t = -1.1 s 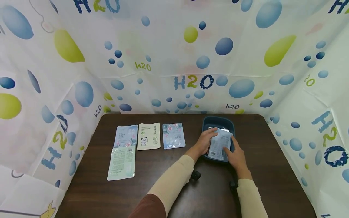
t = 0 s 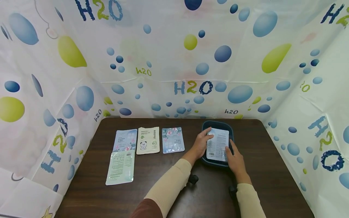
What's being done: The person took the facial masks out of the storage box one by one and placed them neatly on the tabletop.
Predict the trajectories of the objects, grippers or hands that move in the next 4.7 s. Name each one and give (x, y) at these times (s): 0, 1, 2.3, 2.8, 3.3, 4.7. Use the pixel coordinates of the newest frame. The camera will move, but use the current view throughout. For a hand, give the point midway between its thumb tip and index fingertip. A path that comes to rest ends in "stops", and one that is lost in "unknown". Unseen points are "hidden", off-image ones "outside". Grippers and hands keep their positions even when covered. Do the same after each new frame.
pale blue facial mask packet with barcode: (218, 145) (210, 135) (200, 124) (191, 122) (187, 120) (169, 124)
left hand: (208, 131) (198, 122) (188, 113) (178, 110) (173, 109) (155, 113)

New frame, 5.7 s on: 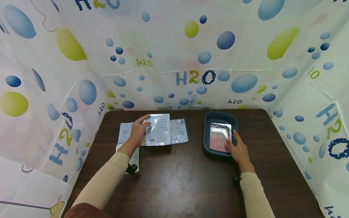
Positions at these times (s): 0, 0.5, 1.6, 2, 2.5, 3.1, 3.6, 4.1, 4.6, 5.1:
pale blue facial mask packet with barcode: (158, 130) (155, 135) (155, 144) (153, 149) (152, 151) (152, 153) stops
left hand: (146, 118) (143, 125) (146, 141) (144, 147) (143, 150) (141, 153) (141, 153) (141, 149) (140, 140) (138, 131)

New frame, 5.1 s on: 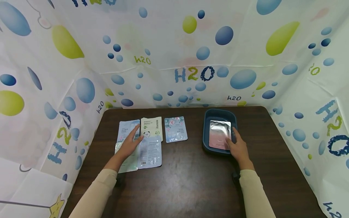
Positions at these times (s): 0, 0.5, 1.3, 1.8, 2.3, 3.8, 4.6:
left hand: (137, 129) (138, 122) (143, 112) (150, 108) (158, 105) (187, 102) (202, 110)

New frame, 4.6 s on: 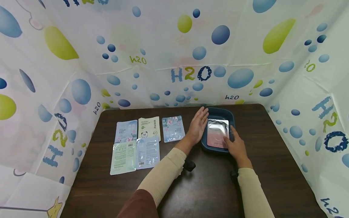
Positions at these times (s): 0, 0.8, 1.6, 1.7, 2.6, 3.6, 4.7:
left hand: (199, 110) (204, 116) (206, 117) (207, 117) (213, 120) (215, 122) (210, 116)

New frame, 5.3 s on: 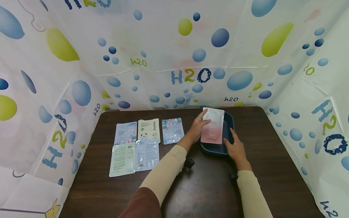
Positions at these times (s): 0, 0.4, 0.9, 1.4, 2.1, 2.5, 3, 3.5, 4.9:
pink and silver facial mask packet: (212, 126) (211, 123) (207, 118) (203, 115) (197, 112) (194, 110) (190, 110) (185, 112) (177, 130)
left hand: (205, 114) (202, 111) (197, 107) (193, 103) (184, 100) (180, 99) (175, 98) (169, 101) (162, 118)

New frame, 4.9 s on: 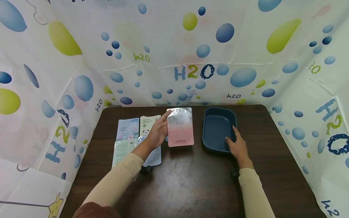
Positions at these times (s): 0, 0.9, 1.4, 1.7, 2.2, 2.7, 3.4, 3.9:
pink and silver facial mask packet: (180, 127) (178, 140) (175, 144) (175, 145) (176, 147) stops
left hand: (165, 115) (165, 128) (168, 135) (169, 138) (167, 144) (166, 146) stops

